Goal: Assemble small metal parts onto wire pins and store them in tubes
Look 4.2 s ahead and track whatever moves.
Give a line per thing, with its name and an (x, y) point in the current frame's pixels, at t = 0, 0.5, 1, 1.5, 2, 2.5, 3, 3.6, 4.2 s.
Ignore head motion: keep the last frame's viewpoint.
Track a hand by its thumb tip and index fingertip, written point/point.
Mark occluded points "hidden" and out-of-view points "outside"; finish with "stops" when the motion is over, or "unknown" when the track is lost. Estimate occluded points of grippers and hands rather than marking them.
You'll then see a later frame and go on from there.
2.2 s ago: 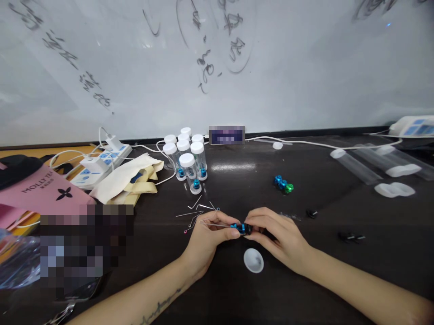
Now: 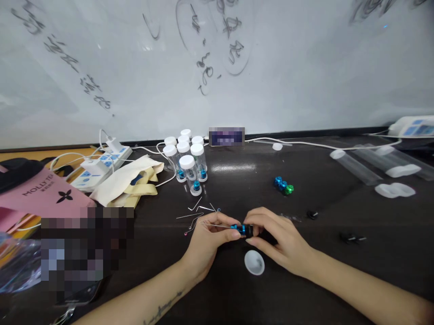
right hand: (252, 238)/(246, 229) (260, 238)/(245, 229) (268, 240)/(246, 224) (270, 239)/(247, 225) (271, 236)/(247, 224) (271, 236)/(246, 222) (270, 237)/(246, 223) (265, 236)/(245, 224) (266, 236)/(245, 224)

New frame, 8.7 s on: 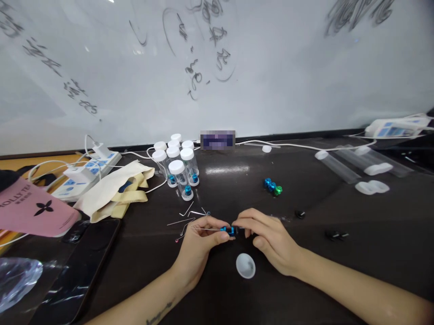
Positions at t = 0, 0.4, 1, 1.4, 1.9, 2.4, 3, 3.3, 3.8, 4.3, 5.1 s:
left hand: (232, 235)/(227, 227) (233, 235)/(227, 227) (233, 236)/(228, 227) (234, 236)/(228, 227) (233, 236)/(227, 228) (234, 236)/(228, 227) (233, 235)/(228, 228) (233, 235)/(228, 228) (233, 235)/(228, 226) (234, 236)/(228, 228) (236, 242)/(230, 232)
right hand: (259, 243)/(234, 227) (260, 242)/(233, 226) (261, 243)/(234, 229) (263, 243)/(235, 227) (262, 240)/(235, 225) (262, 240)/(235, 228) (261, 240)/(236, 228) (259, 240)/(234, 226) (260, 242)/(234, 226) (259, 241)/(233, 225) (239, 241)/(237, 238)

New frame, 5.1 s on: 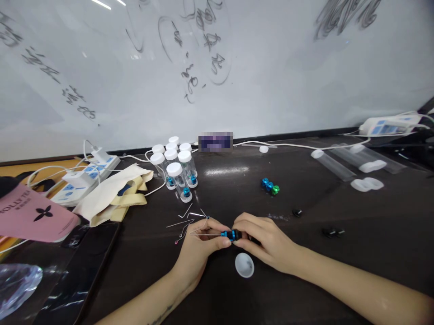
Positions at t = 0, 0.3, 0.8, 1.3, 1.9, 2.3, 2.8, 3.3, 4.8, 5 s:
right hand: (236, 240)/(235, 238) (247, 241)/(233, 232) (238, 240)/(233, 236) (238, 240)/(240, 243) (240, 240)/(246, 247) (236, 246)/(239, 239) (240, 244)/(237, 236) (239, 245)/(238, 239) (237, 244)/(238, 239) (239, 243)/(245, 248)

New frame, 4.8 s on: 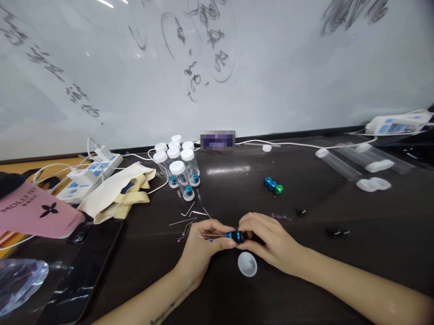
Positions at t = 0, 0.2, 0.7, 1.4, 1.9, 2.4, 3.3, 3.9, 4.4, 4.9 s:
right hand: (240, 243)/(241, 238) (242, 243)/(248, 247) (241, 245)/(245, 245) (242, 246)/(247, 248) (242, 244)/(247, 246) (242, 246)/(246, 246) (242, 238)/(244, 235) (242, 236)/(242, 235) (245, 237)/(246, 238) (246, 236)/(246, 239)

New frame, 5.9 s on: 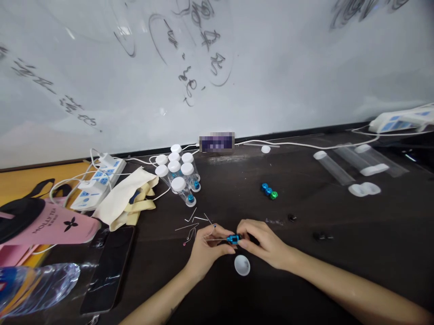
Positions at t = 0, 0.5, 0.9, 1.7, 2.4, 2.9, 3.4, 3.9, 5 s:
blue and black metal part with wire pins: (233, 239) (233, 239) (220, 229) (206, 236) (214, 235) (220, 249) (246, 237) (254, 182) (246, 218)
clear plastic tube with white base: (334, 168) (334, 168) (334, 168) (275, 159) (234, 194) stops
left hand: (238, 251)/(232, 237) (235, 245)/(232, 238) (217, 227)/(224, 223) (206, 238)/(206, 231) (211, 237)/(220, 229) (215, 244)/(228, 245) (244, 231)/(268, 242) (219, 186)/(218, 180) (253, 226)/(254, 221)
right hand: (239, 242)/(243, 244) (238, 244)/(242, 247) (276, 179)/(276, 173) (280, 162)/(282, 147) (231, 194)/(224, 186) (218, 232)/(217, 243) (244, 199)/(242, 210) (272, 159)/(262, 173) (251, 174)/(249, 194)

